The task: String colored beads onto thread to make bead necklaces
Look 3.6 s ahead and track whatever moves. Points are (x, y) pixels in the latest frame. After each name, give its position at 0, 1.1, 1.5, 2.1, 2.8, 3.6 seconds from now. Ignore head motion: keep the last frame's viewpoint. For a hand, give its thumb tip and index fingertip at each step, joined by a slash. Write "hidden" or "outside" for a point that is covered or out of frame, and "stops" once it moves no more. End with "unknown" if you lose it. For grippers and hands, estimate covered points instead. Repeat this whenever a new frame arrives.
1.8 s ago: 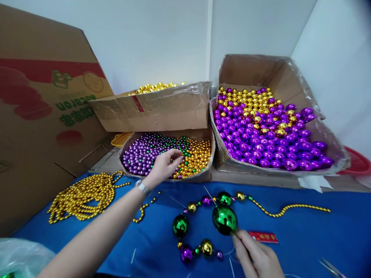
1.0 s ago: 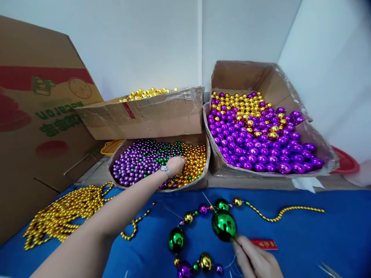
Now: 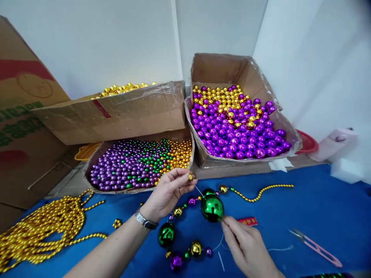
long beading needle: (206, 201) (226, 181) (230, 181) (212, 188) (211, 190) (211, 191)
large green bead: (212, 208) (223, 207) stops
medium purple bead: hidden hidden (220, 144) (204, 163) (202, 167) (218, 202)
left hand: (189, 175)/(190, 173) (226, 141)/(230, 140) (219, 138)/(220, 137) (201, 158)/(203, 161) (201, 164)/(202, 164) (171, 163)/(174, 159)
right hand: (225, 227)/(220, 231) (235, 194)/(225, 191) (236, 205)/(227, 191) (230, 218)/(219, 202) (229, 220)/(218, 205) (221, 219)/(216, 218)

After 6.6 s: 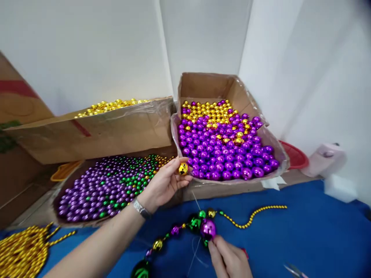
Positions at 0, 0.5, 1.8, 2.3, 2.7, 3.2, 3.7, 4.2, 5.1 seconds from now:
long beading needle: (202, 215) (177, 241) (179, 242) (188, 238) (183, 235) (191, 238) (191, 237) (189, 237) (180, 245)
medium purple bead: (208, 229) (186, 258) (185, 258) (195, 255) (190, 257) (194, 259) (194, 258) (195, 259) (189, 265)
small green bead: (202, 215) (177, 241) (179, 239) (188, 237) (186, 241) (192, 241) (191, 241) (190, 241) (182, 247)
medium gold bead: (183, 168) (155, 211) (167, 222) (176, 229) (174, 233) (188, 226) (188, 225) (186, 226) (175, 234)
small green bead: hidden hidden hidden hidden hidden hidden hidden (155, 182) (158, 212)
left hand: (180, 161)/(187, 161) (150, 199)/(159, 201) (171, 227)/(172, 211) (180, 231)/(180, 216) (179, 240)/(180, 221) (143, 186)/(146, 184) (154, 189)/(152, 187) (154, 184)/(158, 179) (156, 209)/(162, 206)
right hand: (211, 243)/(207, 250) (192, 277)/outside outside/(184, 275) (202, 274)/(203, 256) (196, 273)/(196, 243) (198, 268)/(200, 239) (198, 268)/(200, 240) (200, 271)/(201, 241) outside/(195, 247)

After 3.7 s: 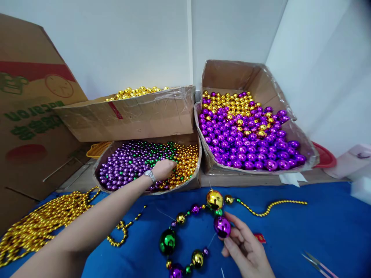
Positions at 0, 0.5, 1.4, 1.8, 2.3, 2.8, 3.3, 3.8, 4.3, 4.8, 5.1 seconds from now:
long beading needle: (218, 210) (217, 210) (208, 215) (210, 214) (208, 214) (210, 213) (208, 212) (206, 212) (206, 216) stops
medium purple bead: (222, 227) (223, 228) (217, 232) (219, 231) (217, 231) (219, 230) (217, 229) (216, 230) (216, 234) stops
small green bead: (219, 213) (218, 213) (209, 217) (212, 216) (210, 216) (212, 216) (210, 215) (208, 215) (208, 218) stops
medium gold bead: (214, 201) (213, 201) (203, 206) (205, 205) (203, 205) (205, 205) (204, 204) (201, 204) (200, 207) stops
small green bead: hidden (181, 162) (191, 185) (183, 173) hidden hidden hidden hidden hidden hidden hidden
small light purple bead: hidden hidden hidden hidden hidden hidden hidden (187, 180) (189, 186) (190, 188) (189, 189)
left hand: (175, 170)/(174, 169) (181, 164)/(183, 160) (189, 183)/(193, 181) (182, 173)/(182, 169) (174, 174)/(175, 174) (167, 167)/(167, 168) (165, 179)/(170, 179) (185, 179)/(189, 176) (188, 184)/(190, 180) (189, 187)/(191, 183) (190, 191)/(192, 183)
right hand: (228, 233)/(225, 214) (230, 236)/(226, 215) (225, 242)/(221, 220) (228, 242)/(223, 219) (227, 242)/(223, 219) (228, 240)/(224, 219) (226, 240)/(222, 219) (224, 240)/(220, 218) (225, 244)/(220, 221) stops

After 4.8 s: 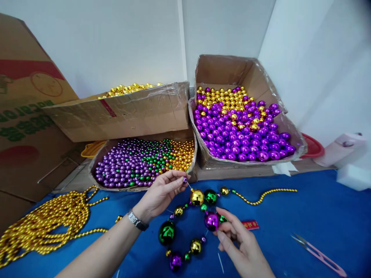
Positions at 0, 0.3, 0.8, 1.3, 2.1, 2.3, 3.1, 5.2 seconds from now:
long beading needle: (202, 205) (202, 206) (213, 226) (222, 235) (232, 208) (244, 190) outside (341, 146)
medium purple bead: (212, 222) (212, 222) (222, 238) (228, 242) (210, 240) stops
small green bead: (203, 208) (203, 208) (215, 228) hidden hidden hidden (220, 238) (220, 238)
medium gold bead: (197, 198) (196, 198) (206, 219) (219, 233) (228, 236) stops
small light purple bead: (185, 181) (185, 181) (199, 208) hidden hidden hidden (240, 237) (240, 237)
left hand: (184, 180)/(186, 175) (185, 183)/(187, 176) (201, 211)/(202, 204) (218, 228)/(220, 230) (228, 192)/(229, 190) (235, 214)/(234, 196) (205, 247)/(216, 228) unknown
right hand: (220, 229)/(216, 210) (221, 230)/(216, 211) (233, 246)/(226, 224) (236, 254)/(225, 227) (244, 230)/(235, 227) (257, 225)/(246, 224) (360, 202)/(347, 198) (315, 179)/(307, 175)

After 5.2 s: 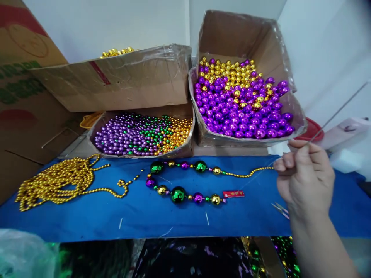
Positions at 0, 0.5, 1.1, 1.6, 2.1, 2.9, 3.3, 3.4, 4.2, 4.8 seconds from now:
long beading needle: (337, 113) (292, 118) (197, 176) (206, 183) (203, 185) (201, 197) (201, 196) (200, 196) (201, 171) (238, 145)
large green bead: hidden hidden (147, 169) (179, 170) (176, 174) (188, 188) (188, 188) (190, 191) (207, 179) (241, 158)
right hand: (301, 147)/(295, 144) (275, 153)/(266, 149) (216, 202)/(208, 195) (225, 209)/(216, 200) (227, 205)/(217, 197) (221, 212)/(210, 204) (219, 212)/(209, 204) (217, 211)/(207, 205) (217, 190)/(214, 194) (245, 177)/(243, 178)

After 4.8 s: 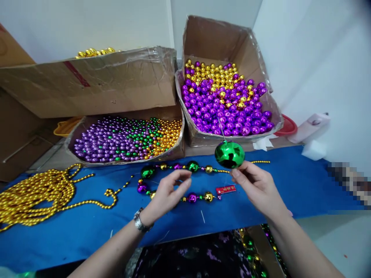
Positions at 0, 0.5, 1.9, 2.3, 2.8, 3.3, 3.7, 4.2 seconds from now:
long beading needle: (226, 143) (249, 132) (225, 159) (211, 160) (207, 161) (197, 158) (196, 162) (203, 160)
large green bead: (230, 154) (250, 145) (228, 165) (214, 165) (210, 166) (201, 163) (199, 165) (205, 162)
small gold bead: hidden hidden hidden hidden hidden (176, 134) (182, 140) (192, 147)
left hand: (190, 182)/(192, 175) (176, 207)/(181, 193) (175, 108)/(173, 112) (156, 146)/(158, 147) (161, 148)/(163, 149) (173, 132)/(177, 132) (181, 139)/(181, 137) (193, 148)/(192, 144)
right hand: (235, 172)/(232, 173) (247, 166)/(247, 163) (232, 177)/(233, 182) (219, 176)/(220, 181) (216, 175)/(216, 181) (211, 174)/(207, 176) (211, 176)/(205, 176) (217, 169)/(212, 169)

